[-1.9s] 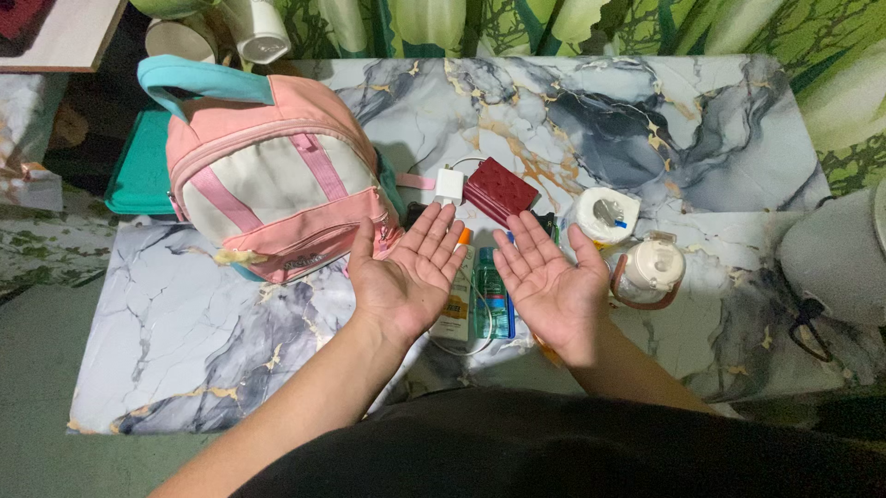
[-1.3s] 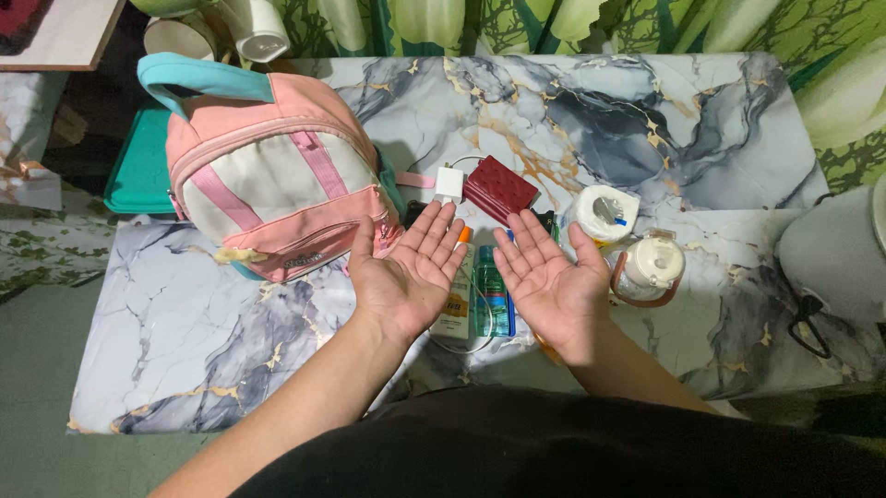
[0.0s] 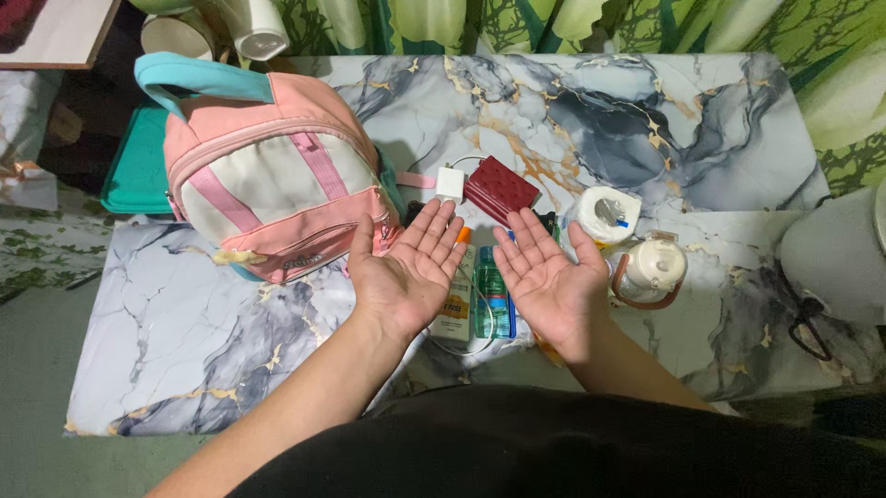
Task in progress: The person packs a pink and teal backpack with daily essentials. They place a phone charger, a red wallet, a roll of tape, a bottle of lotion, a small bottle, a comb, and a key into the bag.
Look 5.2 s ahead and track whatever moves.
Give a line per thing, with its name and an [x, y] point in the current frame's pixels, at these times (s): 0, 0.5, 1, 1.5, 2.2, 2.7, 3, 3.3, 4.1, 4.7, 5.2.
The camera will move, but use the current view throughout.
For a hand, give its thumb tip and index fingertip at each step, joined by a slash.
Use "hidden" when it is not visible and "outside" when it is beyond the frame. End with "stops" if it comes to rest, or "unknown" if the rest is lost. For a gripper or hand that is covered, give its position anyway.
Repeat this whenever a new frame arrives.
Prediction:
pink and teal backpack: [275, 173] [275, 173] [275, 173] [275, 173] [275, 173] [270, 179] [291, 179] [299, 166] [305, 167] [295, 169] [319, 208]
left hand: [364, 210]/[439, 200] [362, 214]/[437, 202] [379, 230]/[432, 225] [424, 312]/[407, 285] [289, 247]/[242, 249] [232, 215]/[180, 201] [271, 232]/[246, 229] [331, 239]/[303, 210] [286, 218]/[285, 216] [298, 220]/[289, 227] [275, 247]/[265, 244]
right hand: [573, 223]/[521, 209] [578, 221]/[524, 208] [562, 233]/[518, 227] [472, 336]/[451, 285] [483, 331]/[450, 299] [482, 333]/[447, 301] [429, 278]/[415, 252] [330, 263]/[270, 244] [328, 234]/[307, 222] [325, 197]/[318, 183] [406, 128]/[404, 117]

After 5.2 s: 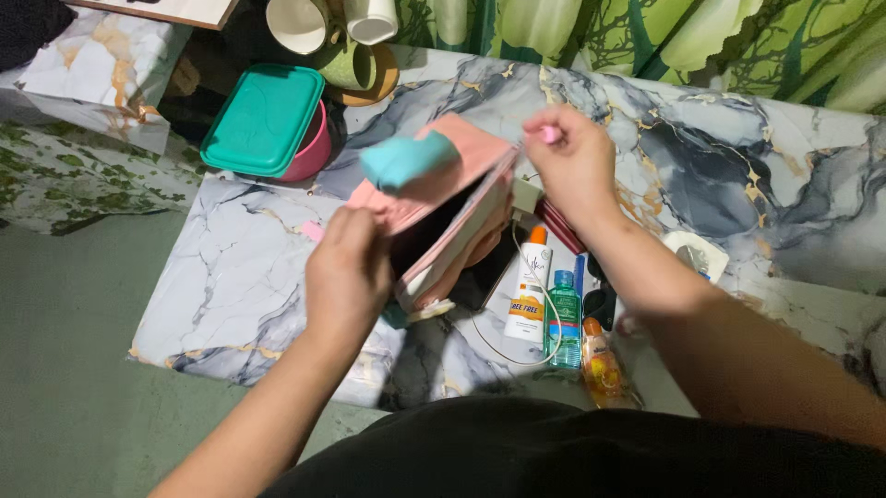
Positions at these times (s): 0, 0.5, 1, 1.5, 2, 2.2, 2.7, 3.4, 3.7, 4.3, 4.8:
pink and teal backpack: [436, 205] [424, 207] [383, 171] [423, 214] [445, 216] [410, 201] [395, 174] [445, 207] [447, 221] [428, 197] [415, 187]
left hand: [384, 233]/[377, 229] [383, 161]/[331, 86] [245, 103]/[230, 74] [357, 194]/[348, 199] [453, 219]/[453, 213] [415, 120]/[402, 105] [394, 148]/[382, 150] [480, 269]/[468, 237] [483, 298]/[480, 272] [399, 215]/[380, 160] [336, 153]/[335, 125]
right hand: [525, 139]/[525, 127] [483, 292]/[468, 257] [529, 275]/[512, 256] [476, 310]/[480, 291] [499, 312]/[441, 300] [507, 329]/[452, 322] [507, 311]/[466, 298] [593, 319]/[593, 270] [619, 320]/[635, 278] [496, 265]/[502, 235] [509, 302]/[512, 255]

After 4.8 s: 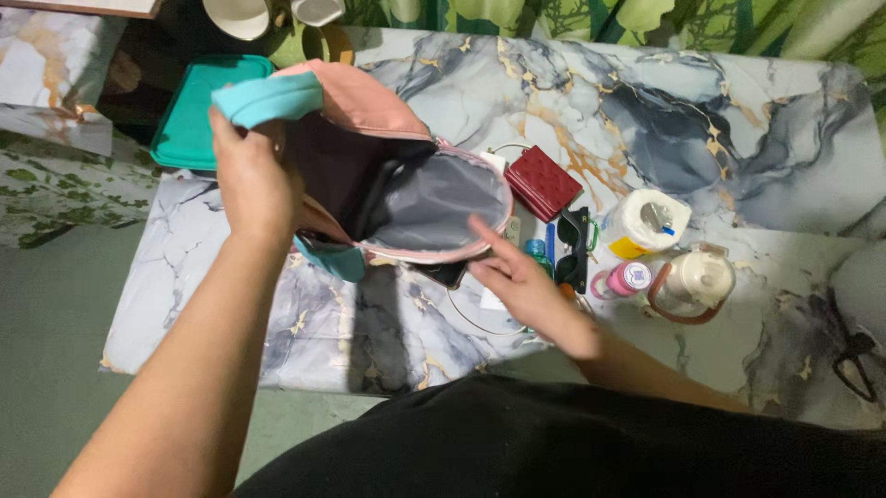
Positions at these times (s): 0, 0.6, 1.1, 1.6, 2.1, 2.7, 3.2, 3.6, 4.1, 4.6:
pink and teal backpack: [367, 166] [353, 157] [359, 161] [354, 156] [348, 153] [344, 140] [352, 136] [343, 141] [319, 142] [319, 142]
white phone charger with cable: [496, 162] [496, 162] [496, 162] [496, 162] [496, 162] [496, 162] [496, 162] [495, 133] [508, 158] [528, 203]
black smartphone: [446, 271] [446, 271] [446, 271] [446, 271] [446, 271] [446, 271] [446, 271] [467, 218] [508, 232] [483, 222]
red wallet: [543, 183] [543, 183] [543, 183] [543, 183] [543, 183] [535, 189] [575, 210] stops
left hand: [276, 137]/[270, 108] [256, 173]/[268, 94] [273, 190]/[281, 112] [296, 184]/[252, 111] [295, 181]/[254, 119] [297, 188]/[253, 126] [308, 184]/[262, 123] [255, 159]/[233, 98] [258, 165]/[252, 152] [498, 246]/[448, 188]
right hand: [474, 272]/[474, 225] [565, 286]/[571, 256] [523, 296]/[537, 244] [501, 269]/[495, 243] [539, 201]/[527, 187] [512, 160]/[508, 160] [484, 234]/[495, 211] [524, 152]/[515, 152] [538, 139]/[523, 135] [545, 174]/[523, 173]

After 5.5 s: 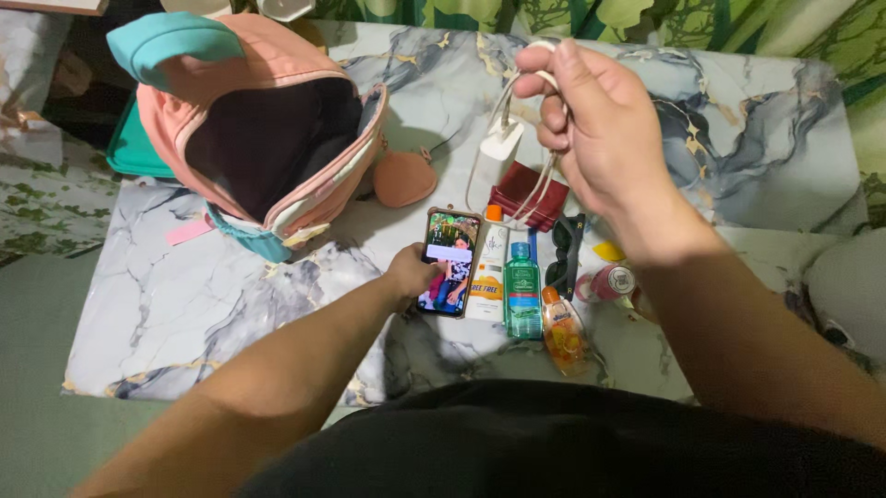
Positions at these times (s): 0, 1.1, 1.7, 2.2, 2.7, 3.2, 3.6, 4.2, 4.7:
pink and teal backpack: [260, 136] [260, 136] [260, 136] [260, 136] [260, 136] [260, 136] [292, 150] [285, 139] [277, 135]
white phone charger with cable: [498, 149] [456, 195] [441, 231] [394, 171] [436, 208] [454, 192] [391, 158] [347, 155] [346, 150]
left hand: [448, 264]/[441, 258] [468, 265]/[424, 152] [468, 196]/[460, 195] [385, 105]/[395, 119] [420, 149]/[435, 168] [381, 150]/[337, 111] [350, 250]/[365, 237] [357, 214]/[340, 204] [227, 168]/[202, 100]
right hand: [574, 44]/[532, 62] [515, 126]/[497, 159] [533, 101]/[516, 126] [463, 237]/[454, 245] [457, 199]/[429, 190] [446, 201]/[438, 177] [414, 195]/[402, 167] [329, 137]/[327, 132] [360, 165]/[360, 137]

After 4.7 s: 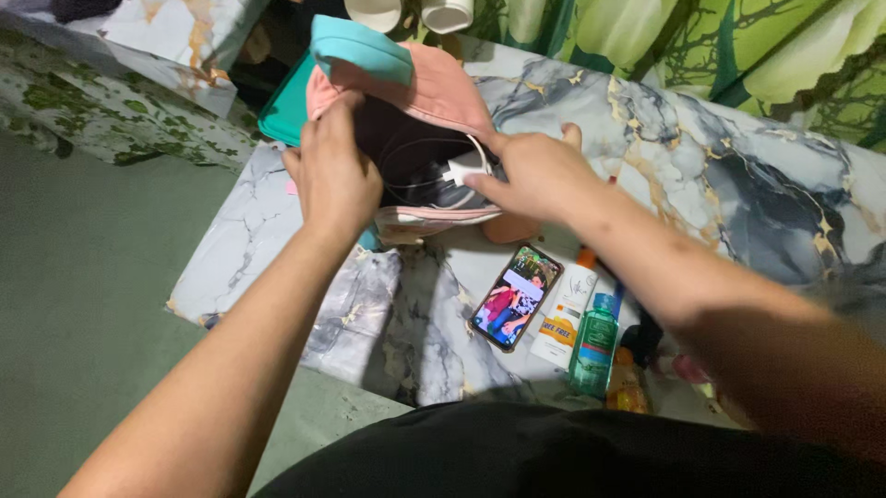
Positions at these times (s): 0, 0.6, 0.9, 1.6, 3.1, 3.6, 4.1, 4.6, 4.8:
pink and teal backpack: [408, 141] [428, 156] [431, 158] [435, 159] [441, 152] [446, 149] [455, 155] [479, 179] [474, 173]
white phone charger with cable: [467, 169] [520, 195] stops
black smartphone: [516, 296] [516, 296] [516, 296] [516, 296] [482, 181] [455, 171] [491, 191] stops
left hand: [355, 161]/[354, 97] [367, 161]/[354, 112] [368, 185]/[357, 129] [424, 280]/[408, 265] [375, 150]/[391, 105] [376, 150]/[396, 97] [391, 150]/[398, 98] [419, 156]/[425, 126] [422, 152]/[417, 106]
right hand: [474, 185]/[480, 157] [560, 246]/[563, 234] [551, 257]/[555, 265] [550, 261]/[548, 259] [526, 137]/[519, 167] [493, 152]/[485, 161] [578, 148]/[568, 144] [604, 366]/[622, 344] [597, 363]/[617, 340]

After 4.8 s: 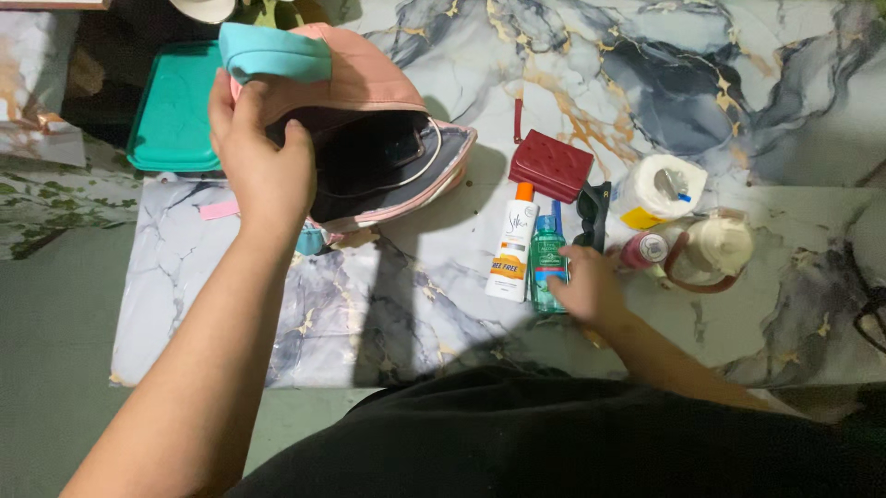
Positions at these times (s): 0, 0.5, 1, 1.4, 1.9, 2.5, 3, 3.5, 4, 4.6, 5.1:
pink and teal backpack: [357, 133] [351, 132] [351, 128] [356, 123] [338, 127] [335, 123] [348, 124] [365, 123] [374, 138] stops
red wallet: [551, 166] [550, 154] [542, 160] [548, 151] [370, 166] [340, 198] [351, 191] stops
small orange bottle: [592, 332] [592, 332] [592, 332] [592, 332] [592, 332] [592, 332] [592, 332] [592, 332] [592, 332] [584, 296] [572, 270]
left hand: [294, 129]/[267, 81] [294, 154]/[271, 103] [299, 148]/[264, 90] [280, 136]/[261, 73] [260, 144]/[252, 77] [261, 139]/[252, 75] [255, 128]/[251, 63] [283, 129]/[278, 66] [306, 137]/[302, 96] [320, 141]/[316, 100] [317, 147]/[318, 107]
right hand: [550, 278]/[561, 251] [559, 160]/[592, 136] [545, 198]/[582, 146] [547, 164]/[579, 134] [384, 137]/[386, 153] [325, 201]/[354, 180] [451, 149]/[426, 136] [470, 144]/[455, 127] [553, 277]/[560, 243] [569, 303]/[591, 276] [568, 239]/[587, 225]

